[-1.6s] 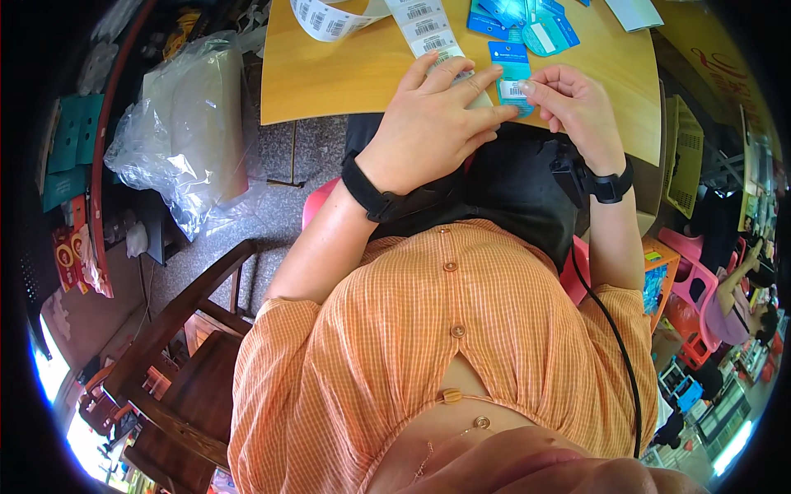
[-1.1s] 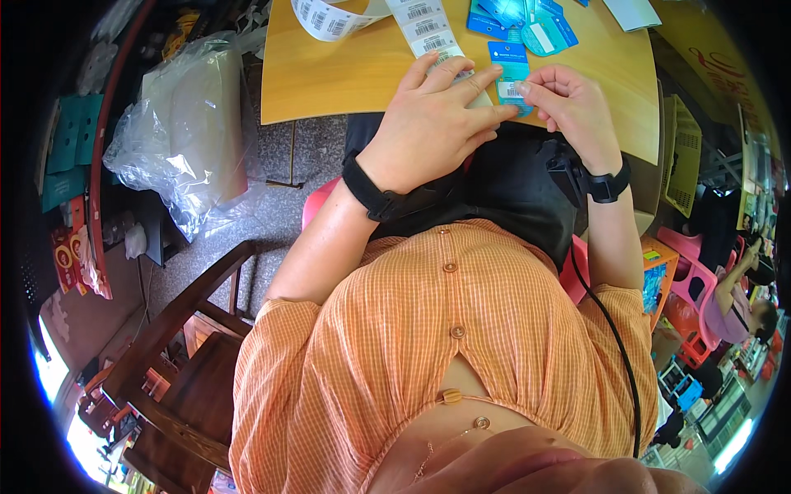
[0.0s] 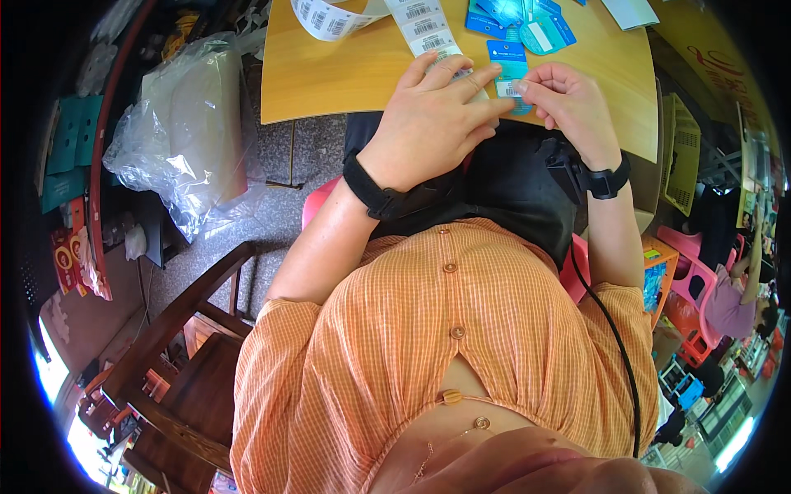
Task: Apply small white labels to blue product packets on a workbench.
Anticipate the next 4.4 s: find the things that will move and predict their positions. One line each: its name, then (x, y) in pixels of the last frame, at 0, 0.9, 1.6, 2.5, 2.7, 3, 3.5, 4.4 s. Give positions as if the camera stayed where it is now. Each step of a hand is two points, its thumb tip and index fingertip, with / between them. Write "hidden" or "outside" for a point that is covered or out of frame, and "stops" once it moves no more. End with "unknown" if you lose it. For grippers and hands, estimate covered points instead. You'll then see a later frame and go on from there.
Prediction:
roll of white barcode labels with loose strip: (419, 21) (415, 14) (400, 6) (446, 26) (448, 17) (438, 18) stops
blue product packet: (510, 75) (668, 95) hidden hidden hidden hidden hidden hidden
blue product packet: (546, 33) (546, 33) (564, 77) (510, 76) stops
small white barcode label: hidden hidden hidden (506, 91) (526, 75) (518, 73) (511, 89) (511, 89)
left hand: (486, 127)/(510, 101) (475, 107)/(493, 84) (447, 75)/(452, 50) (455, 80)/(473, 63) (477, 108)/(501, 87) (485, 131)/(513, 104) stops
right hand: (517, 85)/(521, 89) (667, 109)/(674, 95) (553, 123)/(554, 98) (516, 106)/(518, 99) (538, 82)/(536, 74) (530, 79)/(527, 71) (522, 86)/(519, 84) (522, 85)/(519, 83)

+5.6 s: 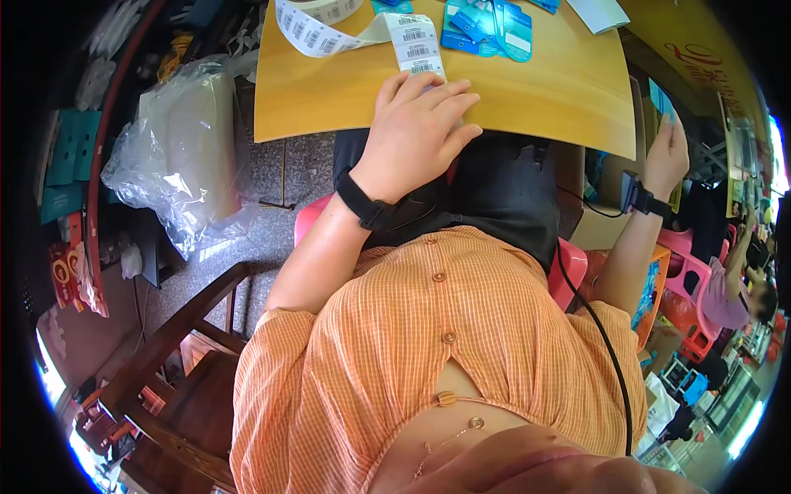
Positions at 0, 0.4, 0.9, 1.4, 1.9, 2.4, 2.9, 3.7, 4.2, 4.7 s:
roll of white barcode labels with loose strip: (415, 42) (416, 42) (432, 53) (434, 55) (422, 45) stops
blue product packet: (515, 33) (515, 33) (503, 86) (497, 79) (487, 92) (491, 91) (491, 91) (492, 90) (644, 93) hidden
blue product packet: hidden hidden hidden hidden (511, 28) (511, 28) (511, 28) (511, 28) (511, 28) (539, 45)
small white barcode label: hidden hidden hidden (465, 128) (498, 84) (494, 104) (494, 104) (497, 104) hidden hidden
left hand: (473, 132)/(472, 99) (462, 122)/(469, 98) (431, 96)/(446, 83) (438, 102)/(451, 91) (463, 139)/(484, 112) (462, 142)/(493, 118) (464, 143)/(494, 118) (462, 140)/(485, 100) (462, 137)/(481, 99) (448, 111)/(468, 90)
right hand: (661, 115)/(667, 106) (528, 82)/(539, 49) (510, 133)/(509, 112) (484, 125)/(484, 118) (512, 91)/(509, 86) (504, 99)/(506, 101) (499, 99)/(505, 104) (507, 110)/(514, 71) (642, 94)/(651, 79) (532, 95)/(543, 62)

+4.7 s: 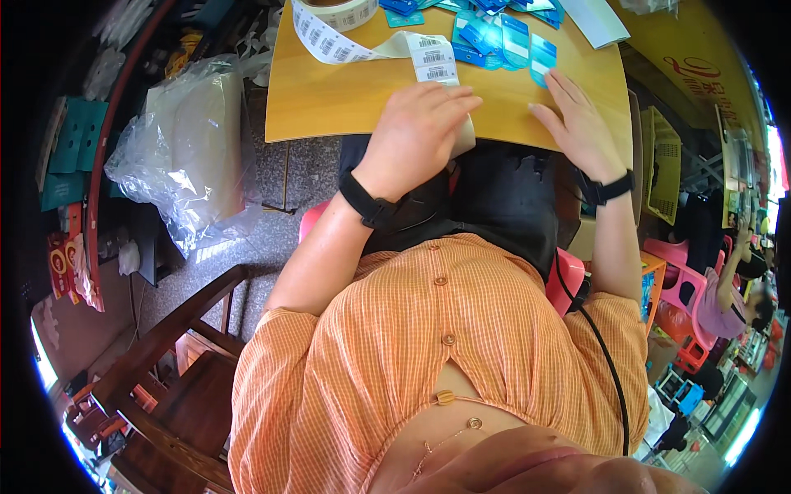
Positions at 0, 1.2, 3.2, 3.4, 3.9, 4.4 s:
blue product packet: (543, 59) (504, 83) (488, 101) (488, 101) (489, 101) (567, 97)
small white barcode label: hidden (454, 121) (493, 114) (492, 114) (492, 113) hidden
left hand: (455, 121)/(474, 101) (439, 97)/(457, 82) (472, 153)/(493, 129) (472, 153)/(493, 129) (473, 149)/(489, 112) (474, 140)/(482, 101)
right hand: (534, 108)/(546, 76) (472, 135)/(468, 122) (503, 109)/(500, 108) (501, 108)/(499, 108) (495, 110)/(504, 92) (582, 123)/(583, 108)

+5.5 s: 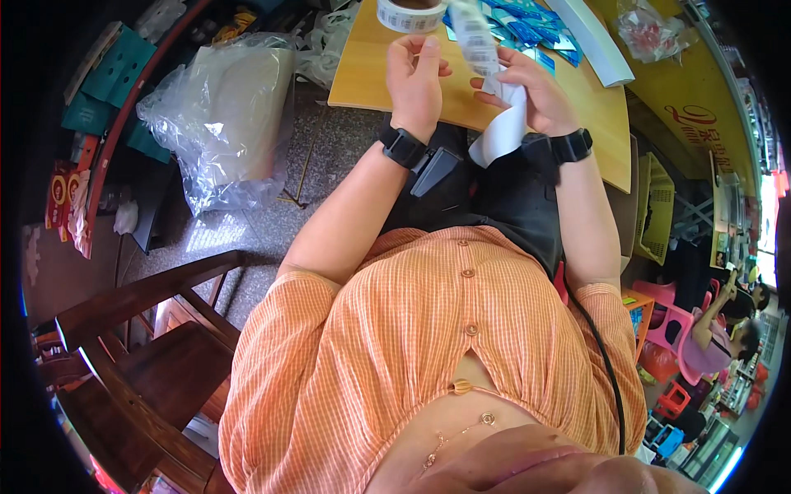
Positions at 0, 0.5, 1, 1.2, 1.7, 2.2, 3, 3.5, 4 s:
roll of white barcode labels with loose strip: (480, 52) (472, 45) (477, 43) (470, 47) (437, 64) (465, 60) (442, 70) (428, 41) (431, 44)
left hand: (431, 39)/(434, 39) (476, 66)/(482, 65) (477, 61)/(493, 62) (466, 54)/(485, 56) (358, 22)/(374, 13) (437, 55)/(448, 50) (420, 41)/(426, 47) (438, 57)/(419, 65) (437, 58)/(424, 67)
right hand: (497, 74)/(479, 51) (497, 166)/(472, 121) (503, 159)/(513, 129) (485, 159)/(490, 142) (536, 152)/(529, 155) (475, 148)/(472, 141) (470, 167)/(472, 162) (535, 111)/(546, 89) (518, 114)/(534, 86)

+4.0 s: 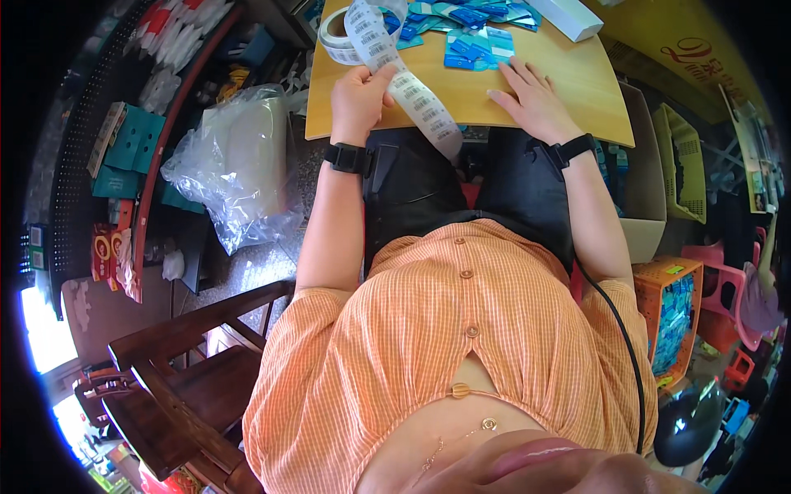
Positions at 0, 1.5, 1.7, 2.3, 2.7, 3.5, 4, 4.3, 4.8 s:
roll of white barcode labels with loose strip: (384, 59) (431, 61) (429, 65) (421, 63) stops
blue product packet: hidden (497, 83) (497, 83) (493, 85) (488, 89) (488, 88) (488, 88) (491, 91) (493, 99)
small white barcode label: hidden (454, 125) (454, 117) (492, 89) (499, 91) (498, 104) (496, 103) (492, 101) hidden
left hand: (392, 70)/(388, 82) (446, 103)/(453, 96) (447, 105)/(452, 99) (475, 134)/(485, 110) (479, 143)/(489, 113) unknown
right hand: (493, 98)/(503, 65) (471, 128)/(467, 111) (470, 127)/(466, 117) (505, 92)/(504, 84) (507, 88)/(504, 85) (501, 98)/(503, 101) (500, 98)/(502, 101) (496, 98)/(497, 94) (507, 139)/(497, 106)

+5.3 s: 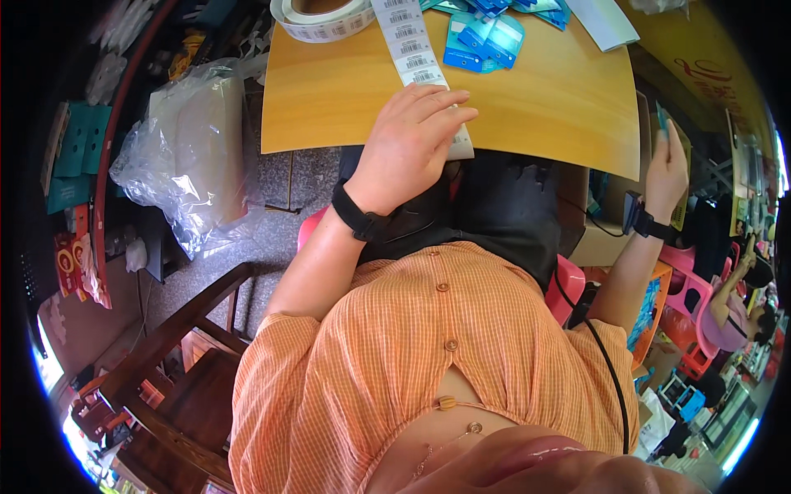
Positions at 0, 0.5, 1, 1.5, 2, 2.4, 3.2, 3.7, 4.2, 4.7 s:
blue product packet: hidden hidden (533, 78) (505, 93) (505, 93) (498, 102) (493, 97) stops
small white barcode label: hidden hidden hidden (457, 139) (498, 112) (508, 97) (499, 109) stops
left hand: (450, 130)/(469, 115) (435, 128)/(460, 115) (442, 123)/(456, 110) (440, 115)/(446, 104) (469, 150)/(482, 127) (479, 163)/(491, 132) stops
right hand: (662, 132)/(666, 122) (499, 51)/(467, 24) (528, 58)/(524, 46) (478, 139)/(470, 122) (514, 122)/(513, 112) (520, 101)/(520, 98) (509, 103)/(508, 103) (507, 105)/(507, 104) (506, 106)/(507, 104) (502, 125)/(512, 80)

